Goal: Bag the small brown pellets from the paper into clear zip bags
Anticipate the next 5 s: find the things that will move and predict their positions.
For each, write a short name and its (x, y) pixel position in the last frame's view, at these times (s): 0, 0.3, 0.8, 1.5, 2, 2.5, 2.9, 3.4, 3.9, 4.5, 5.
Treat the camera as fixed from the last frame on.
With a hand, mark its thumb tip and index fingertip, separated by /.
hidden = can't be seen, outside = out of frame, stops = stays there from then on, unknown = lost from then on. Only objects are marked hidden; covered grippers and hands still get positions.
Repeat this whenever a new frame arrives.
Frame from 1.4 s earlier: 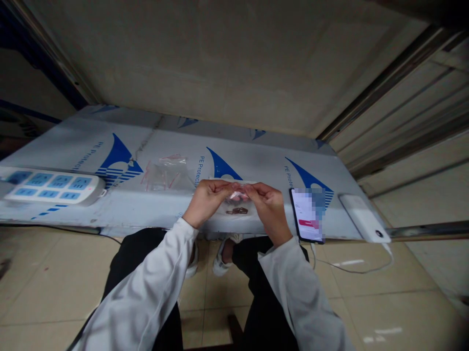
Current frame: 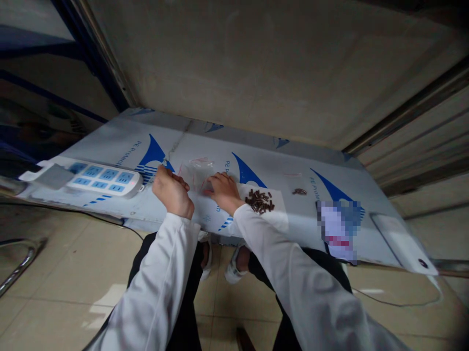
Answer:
clear zip bag with red seal: (205, 184) (221, 185) (266, 203) (275, 204) (275, 206) (270, 207) (241, 189) (248, 192) (254, 196) (250, 196) (245, 195)
left hand: (163, 166)/(170, 176) (204, 163)/(201, 176) (274, 188)/(268, 198) (281, 196)/(272, 200) (271, 203)/(265, 210) (276, 218)/(283, 190) (255, 183)/(246, 175) (262, 193)/(252, 178) (264, 198)/(262, 187) (263, 180)/(255, 169) (253, 176)/(251, 169)
right hand: (203, 190)/(206, 184) (228, 177)/(224, 178) (276, 205)/(266, 197) (277, 198)/(270, 192) (280, 201)/(280, 194) (273, 206)/(267, 199) (258, 203)/(255, 202) (252, 200)/(250, 199) (261, 191)/(259, 188) (268, 210)/(264, 204) (267, 206)/(262, 203)

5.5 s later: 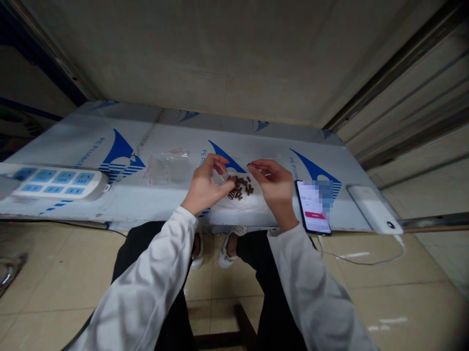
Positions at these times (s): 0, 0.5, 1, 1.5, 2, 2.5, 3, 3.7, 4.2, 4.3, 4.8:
clear zip bag with red seal: (221, 180) (229, 184) (228, 180) (214, 176) (219, 183) (221, 181) (229, 188) (237, 186) stops
pinch of brown pellets: hidden hidden hidden hidden (249, 189) (264, 160) hidden hidden hidden hidden hidden
left hand: (232, 177)/(227, 163) (242, 186)/(238, 173) (240, 182)/(232, 168) (233, 166)/(219, 160) (228, 170)/(223, 160) (243, 187)/(236, 176) (252, 197)/(240, 178) (240, 170)/(236, 174) (241, 175)/(236, 176) (241, 174)/(235, 175) (242, 176)/(236, 179)
right hand: (247, 169)/(248, 167) (232, 179)/(229, 175) (254, 172)/(251, 172) (248, 191)/(248, 187) (252, 193)/(250, 190) (263, 166)/(261, 162) (229, 185)/(232, 181) (245, 177)/(248, 167) (246, 178)/(247, 178) stops

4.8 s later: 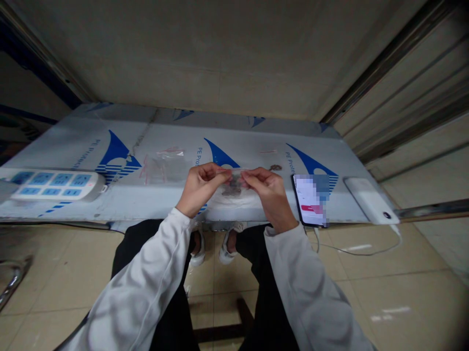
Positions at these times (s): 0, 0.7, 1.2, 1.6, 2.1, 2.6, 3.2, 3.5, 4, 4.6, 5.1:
clear zip bag with red seal: (234, 184) (235, 186) (243, 189) (270, 161) stops
clear zip bag with red seal: hidden hidden hidden hidden (167, 164) (170, 165) (164, 167) (199, 180) (223, 188) (235, 188) (197, 169)
left hand: (235, 172)/(230, 176) (236, 173)/(233, 176) (236, 171)/(239, 185) (174, 150)/(178, 159) (80, 166)/(105, 174) (82, 164)/(100, 174) (121, 154)/(129, 162) (179, 159)/(189, 170) (215, 175)/(210, 184) (240, 201)/(240, 173) (216, 164)/(204, 150)
right hand: (243, 174)/(243, 176) (244, 173)/(245, 176) (250, 175)/(249, 175) (273, 148)/(285, 141) (174, 171)/(175, 162) (172, 167)/(177, 160) (175, 163)/(175, 163) (211, 178)/(221, 175) (233, 186)/(230, 181) (230, 192)/(232, 180) (236, 194)/(230, 191)

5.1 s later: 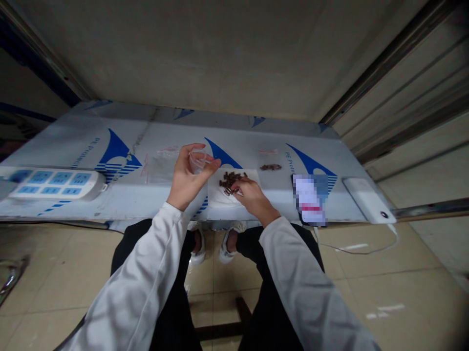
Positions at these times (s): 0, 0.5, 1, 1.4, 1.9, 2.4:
clear zip bag with red seal: (199, 169) (193, 167) (226, 181) (230, 186) (225, 180) (202, 172)
pinch of brown pellets: hidden (235, 187) (245, 170) hidden hidden hidden
left hand: (218, 163)/(206, 150) (213, 159)/(201, 150) (236, 185)/(230, 172) (243, 188)/(236, 176) (237, 182)/(227, 170) (218, 168)/(206, 161)
right hand: (236, 194)/(231, 191) (240, 192)/(232, 189) (246, 175)/(249, 171) (237, 181)/(230, 180) (239, 172)/(236, 169) (233, 192)/(228, 192)

